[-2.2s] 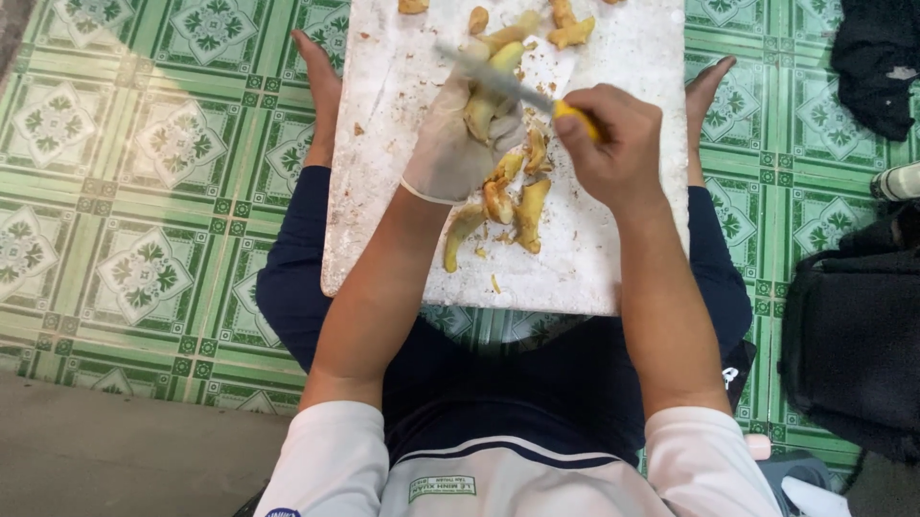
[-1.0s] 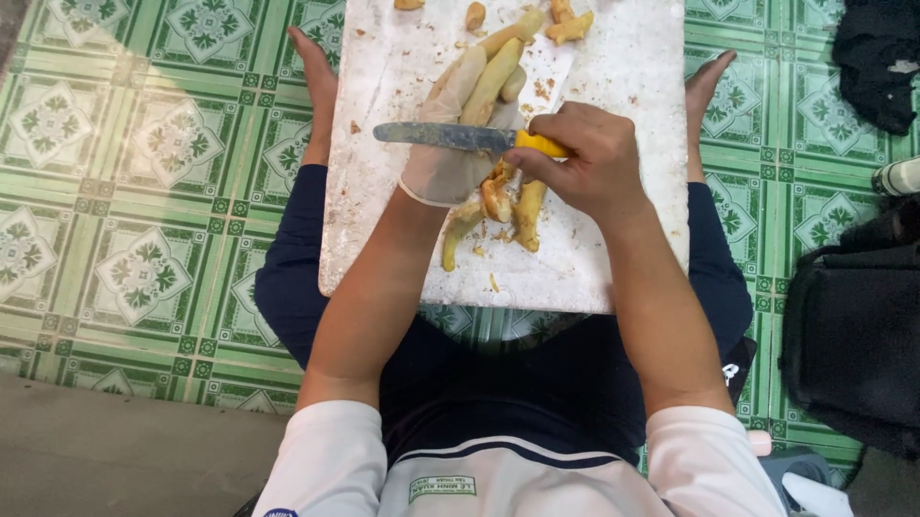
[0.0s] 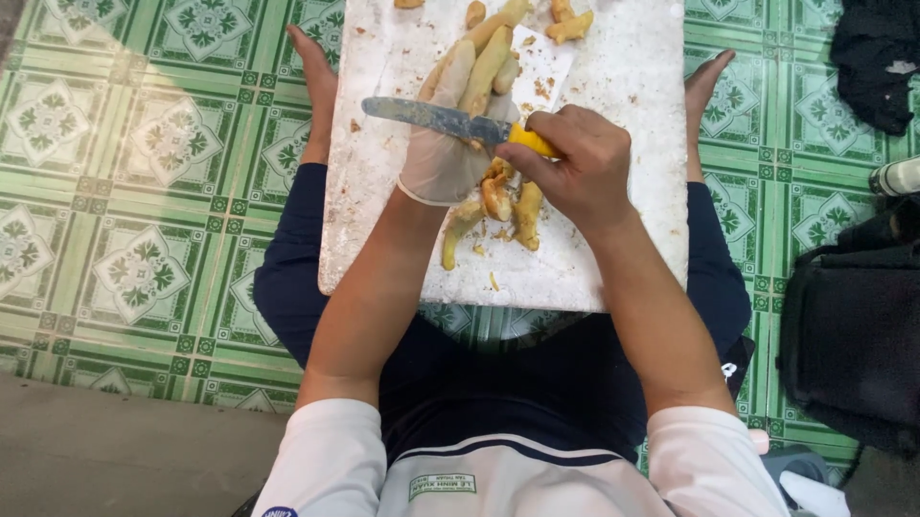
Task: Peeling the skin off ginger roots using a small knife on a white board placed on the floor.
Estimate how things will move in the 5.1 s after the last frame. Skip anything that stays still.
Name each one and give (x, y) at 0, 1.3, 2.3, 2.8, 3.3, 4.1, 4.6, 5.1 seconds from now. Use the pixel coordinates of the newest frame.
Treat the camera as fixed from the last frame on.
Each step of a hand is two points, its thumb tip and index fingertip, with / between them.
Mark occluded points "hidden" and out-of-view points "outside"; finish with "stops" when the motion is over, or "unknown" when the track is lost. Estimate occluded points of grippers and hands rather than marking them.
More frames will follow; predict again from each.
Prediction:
small knife with yellow handle: (466, 126) (459, 110) (476, 123) (476, 119) (477, 117) (493, 104) (493, 107) (502, 102)
long partly peeled ginger root: (483, 80) (478, 74) (490, 90) (502, 95) (497, 94) (510, 101) (504, 103) (496, 95)
left hand: (459, 63)/(491, 27) (455, 60)/(481, 15) (477, 53)/(517, 20) (489, 63)/(528, 31) (484, 62)/(520, 29) (499, 78)/(526, 38) (494, 75)/(526, 40) (482, 74)/(503, 40)
right hand: (496, 146)/(526, 131) (489, 141)/(512, 131) (506, 143)/(535, 127) (507, 141)/(539, 127) (509, 140)/(544, 127) (521, 129)/(559, 116) (525, 132)/(563, 119) (528, 127)/(569, 114)

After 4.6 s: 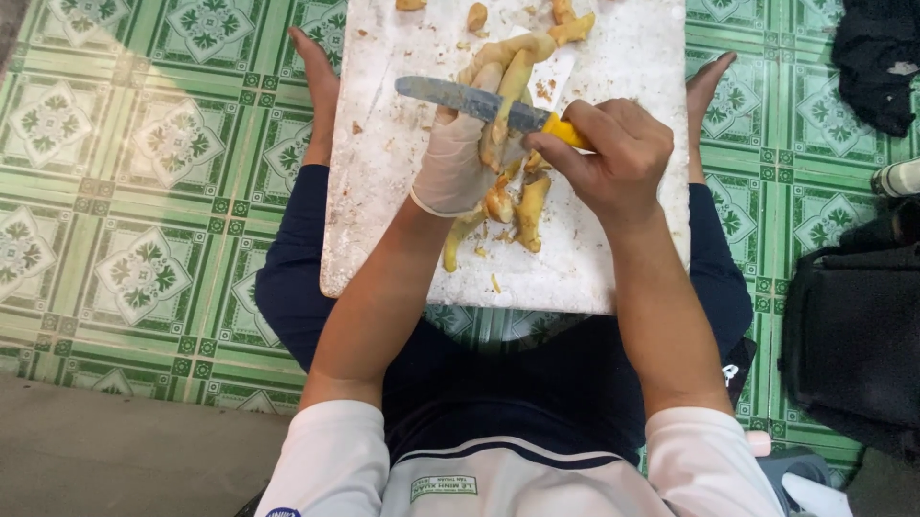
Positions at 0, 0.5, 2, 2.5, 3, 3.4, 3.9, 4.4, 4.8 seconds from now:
small knife with yellow handle: (494, 108) (504, 103) (520, 77) (556, 54) (569, 57) (535, 91) (603, 57) (672, 42) (581, 50)
long partly peeled ginger root: (506, 103) (498, 96) (525, 112) (494, 97) (475, 80) (470, 66) (481, 46) (495, 40) (506, 36)
left hand: (496, 76)/(528, 41) (484, 74)/(506, 40) (513, 92)/(536, 51) (480, 65)/(509, 38) (456, 50)/(496, 17) (442, 52)/(466, 26) (452, 51)/(459, 15) (468, 56)/(457, 58) (465, 51)/(476, 41)
right hand: (527, 133)/(565, 120) (530, 128)/(571, 115) (542, 109)/(581, 102) (578, 90)/(604, 80) (557, 92)/(603, 80) (561, 94)/(593, 88) (580, 82)/(602, 72) (648, 78)/(630, 69) (577, 86)/(580, 73)

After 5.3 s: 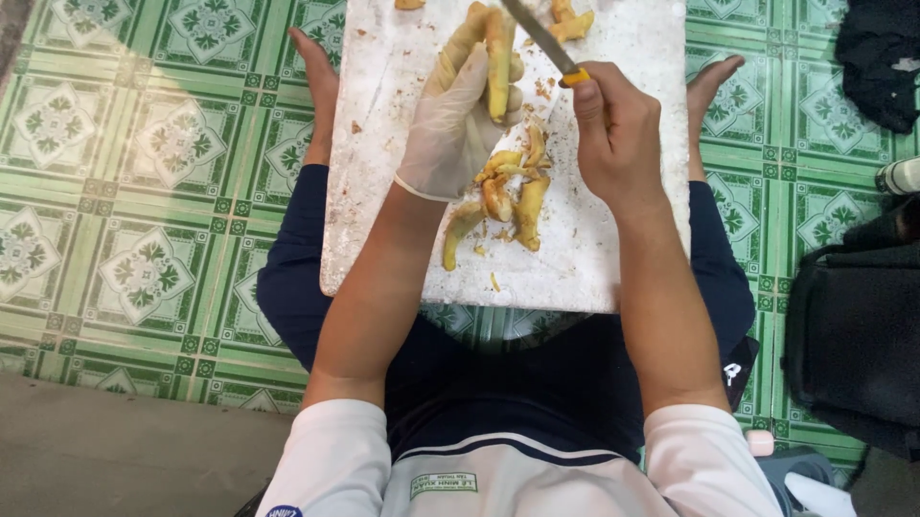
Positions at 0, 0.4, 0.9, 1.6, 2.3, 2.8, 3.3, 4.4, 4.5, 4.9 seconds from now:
small knife with yellow handle: (552, 50) (511, 87) (504, 91) (499, 73) (525, 74) (502, 108) (502, 107) (494, 77) (495, 75) (562, 56)
long partly peeled ginger root: (497, 63) (488, 84) (475, 91) (477, 90) (488, 88) (474, 87) (487, 93) (502, 102) stops
left hand: (478, 58)/(487, 14) (465, 62)/(494, 24) (465, 61)/(480, 30) (458, 59)/(485, 34) (463, 54)/(485, 21) (461, 54)/(477, 29) (468, 64)/(507, 63) (485, 72)/(511, 80) (482, 72)/(502, 81) (497, 65)/(531, 41)
right hand: (584, 83)/(565, 78) (543, 107)/(552, 87) (532, 118)/(551, 92) (527, 107)/(549, 86) (557, 103)/(564, 85) (536, 126)/(552, 106) (534, 126)/(552, 104) (529, 113)/(552, 93) (529, 112)/(553, 92) (574, 86)/(590, 68)

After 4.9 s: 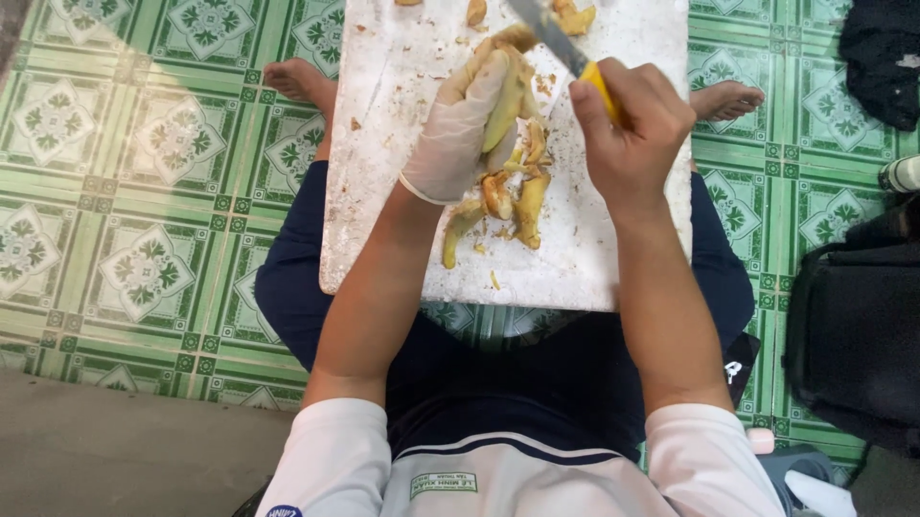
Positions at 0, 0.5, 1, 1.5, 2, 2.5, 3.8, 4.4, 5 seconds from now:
small knife with yellow handle: (563, 50) (510, 74) (541, 61) (517, 70) (534, 87) (513, 85) (507, 90) (504, 87) (494, 82)
left hand: (498, 60)/(531, 35) (482, 59)/(505, 75) (498, 62)/(529, 49) (500, 68)/(528, 47) (501, 79)/(523, 88) (498, 66)/(522, 69) (500, 80)/(514, 49) (497, 86)/(518, 87) (504, 88)/(529, 79)
right hand: (575, 81)/(592, 62) (542, 103)/(563, 83) (568, 89)/(574, 72) (551, 100)/(565, 84) (565, 107)/(568, 92) (551, 107)/(565, 90) (546, 112)/(563, 93) (544, 114)/(562, 92) (531, 116)/(556, 90)

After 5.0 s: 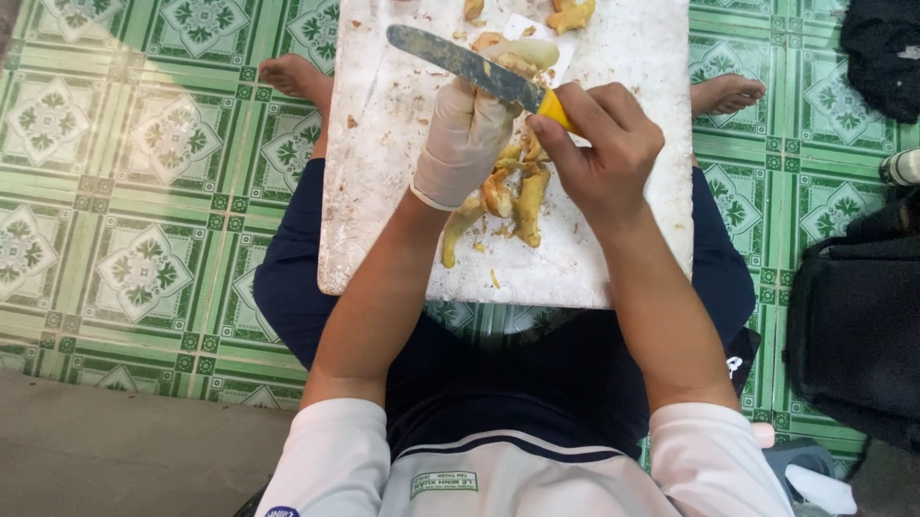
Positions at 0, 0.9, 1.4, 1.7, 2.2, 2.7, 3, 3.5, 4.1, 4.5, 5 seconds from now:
small knife with yellow handle: (492, 78) (488, 97) (476, 107) (468, 106) (568, 53) (530, 59) (550, 49) (507, 82) (527, 76) (580, 41) (598, 40)
long partly peeled ginger root: (503, 82) (501, 83) (499, 83) (497, 82) (495, 57) (503, 32) (498, 43) (516, 43) (516, 41) (513, 45) (516, 50)
left hand: (501, 84)/(526, 75) (533, 86)/(530, 32) (526, 97)/(524, 43) (523, 92)/(518, 38) (502, 65)/outside (491, 61)/(472, 29) (507, 78)/(467, 60) (510, 102)/(520, 21) (508, 109)/(522, 17) (508, 106)/(522, 23) (509, 104)/(522, 28)
right hand: (529, 113)/(554, 85) (526, 128)/(548, 98) (519, 132)/(539, 112) (515, 132)/(535, 112) (597, 93)/(585, 80) (560, 94)/(567, 79) (568, 77)/(574, 73) (543, 102)/(551, 90) (554, 90)/(557, 84) (586, 59)/(592, 59) (600, 45)/(598, 51)

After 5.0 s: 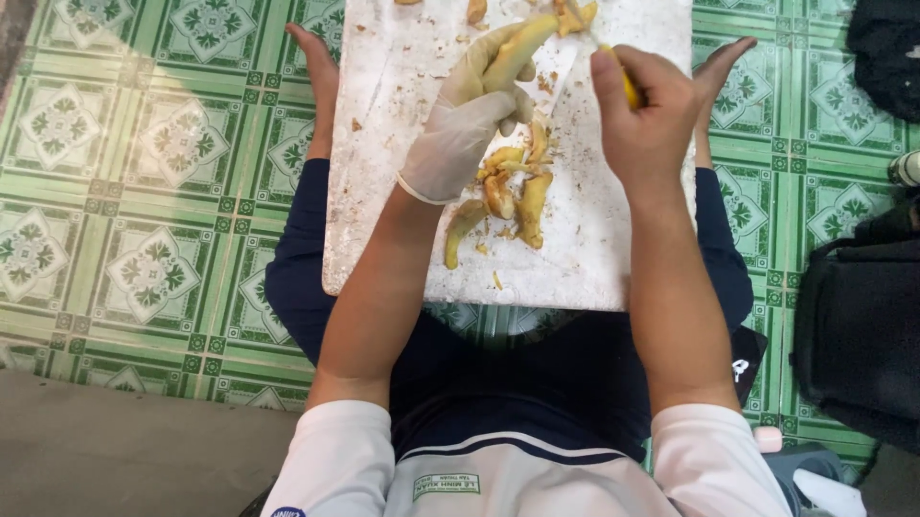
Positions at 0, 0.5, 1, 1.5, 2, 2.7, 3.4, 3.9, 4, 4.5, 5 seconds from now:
small knife with yellow handle: (598, 43) (579, 47) (556, 51) (524, 90) (532, 79) (532, 93) (534, 104) (536, 88) (533, 78) (524, 90) (519, 95)
long partly peeled ginger root: (516, 53) (498, 61) (510, 82) (506, 76) (506, 78) (500, 78) (499, 74) (486, 65) (484, 64) (475, 59) (469, 58)
left hand: (510, 107)/(522, 32) (473, 50)/(528, 53) (490, 58)/(526, 77) (482, 53)/(508, 66) (477, 56)/(518, 45) (456, 46)/(510, 44) (483, 64)/(507, 48) (409, 42)/(505, 37) (411, 40)/(506, 32) (396, 42)/(487, 26) (384, 43)/(482, 25)
right hand: (600, 48)/(598, 53) (595, 63)/(589, 67) (579, 67)/(578, 69) (559, 109)/(565, 95) (568, 96)/(570, 96) (567, 105)/(571, 102) (568, 109)/(572, 107) (564, 100)/(564, 98) (571, 95)/(573, 92) (560, 103)/(563, 99) (558, 105)/(559, 102)

